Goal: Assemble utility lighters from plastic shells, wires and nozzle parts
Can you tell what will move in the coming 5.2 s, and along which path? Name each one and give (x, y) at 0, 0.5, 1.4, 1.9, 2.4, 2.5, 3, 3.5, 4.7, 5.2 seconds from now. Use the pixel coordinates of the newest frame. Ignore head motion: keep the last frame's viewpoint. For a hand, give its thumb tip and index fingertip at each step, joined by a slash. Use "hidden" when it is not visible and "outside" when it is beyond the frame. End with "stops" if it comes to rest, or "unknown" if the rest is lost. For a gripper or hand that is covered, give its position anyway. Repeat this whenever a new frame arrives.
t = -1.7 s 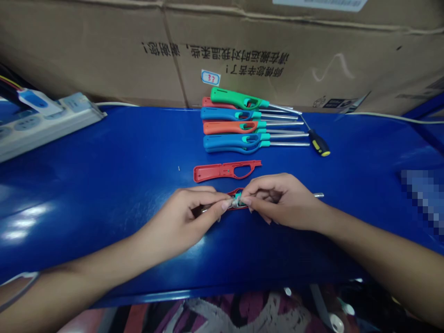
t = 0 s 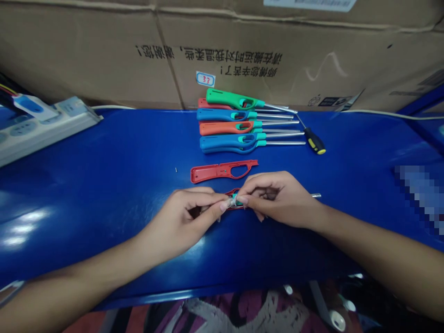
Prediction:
left hand: (230, 204)/(236, 211) (229, 201)/(231, 214) (225, 204)/(226, 204) (217, 210)/(220, 207) (215, 215)/(218, 213) (216, 214)/(218, 214) (216, 212)/(216, 212) (220, 210)/(218, 210) (214, 214)/(225, 210) (213, 213)/(226, 210)
right hand: (237, 204)/(240, 204) (237, 199)/(235, 201) (240, 195)/(237, 196) (242, 188)/(238, 190) (249, 221)/(224, 206) (252, 224)/(224, 205) (248, 221)/(222, 203) (248, 220)/(223, 201) (254, 200)/(254, 202) (254, 195)/(257, 196)

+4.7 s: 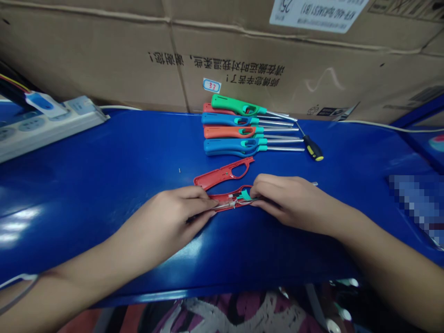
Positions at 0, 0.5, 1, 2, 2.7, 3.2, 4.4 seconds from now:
red plastic shell half: (224, 173) (224, 173) (224, 173) (229, 173) (231, 192) stops
left hand: (216, 213)/(227, 210) (216, 213)/(228, 210) (214, 207)/(224, 205) (207, 195)/(213, 183) (211, 206)/(221, 192) (215, 208)/(221, 196) (217, 208)/(221, 194)
right hand: (255, 202)/(254, 204) (255, 197)/(258, 199) (261, 197)/(258, 199) (258, 181)/(254, 182) (249, 200)/(241, 182) (249, 203)/(241, 187) (250, 203)/(238, 192)

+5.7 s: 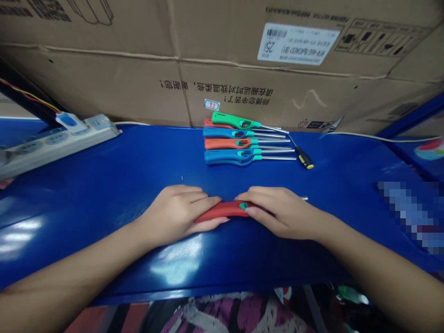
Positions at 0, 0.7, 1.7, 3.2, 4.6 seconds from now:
red lighter body with metal nozzle: (239, 211) (240, 204) (234, 189) (242, 195) (243, 195)
red plastic shell half: (228, 208) (226, 203) (221, 189) (228, 194) (229, 195)
black and yellow screwdriver: (300, 153) (300, 153) (300, 153) (300, 153) (309, 144)
left hand: (223, 222)/(222, 202) (222, 216)/(217, 204) (217, 204)/(215, 196) (217, 203)/(220, 187) (212, 202)/(221, 185)
right hand: (246, 211)/(236, 204) (252, 206)/(249, 201) (257, 189)/(252, 184) (261, 197)/(264, 193) (302, 154)/(300, 140)

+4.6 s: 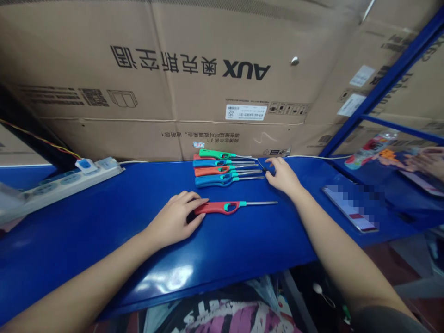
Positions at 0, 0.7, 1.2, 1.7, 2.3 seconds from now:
red lighter body with metal nozzle: (228, 207) (233, 214) (226, 217) (232, 213) (230, 206)
red plastic shell half: (216, 207) (224, 215) (218, 218) (223, 214) (220, 208)
black and yellow screwdriver: (269, 166) (232, 168) (190, 195) (220, 176) (227, 180)
tiny silver screw: (178, 201) (178, 201) (178, 201) (203, 191) (205, 212)
left hand: (204, 213)/(210, 201) (213, 229)/(219, 213) (210, 230)/(219, 217) (214, 227)/(221, 211) (206, 211)/(210, 205)
right hand: (267, 173)/(264, 164) (244, 163)/(237, 167) (201, 189)/(198, 190) (238, 158)/(232, 168) (240, 160)/(235, 173)

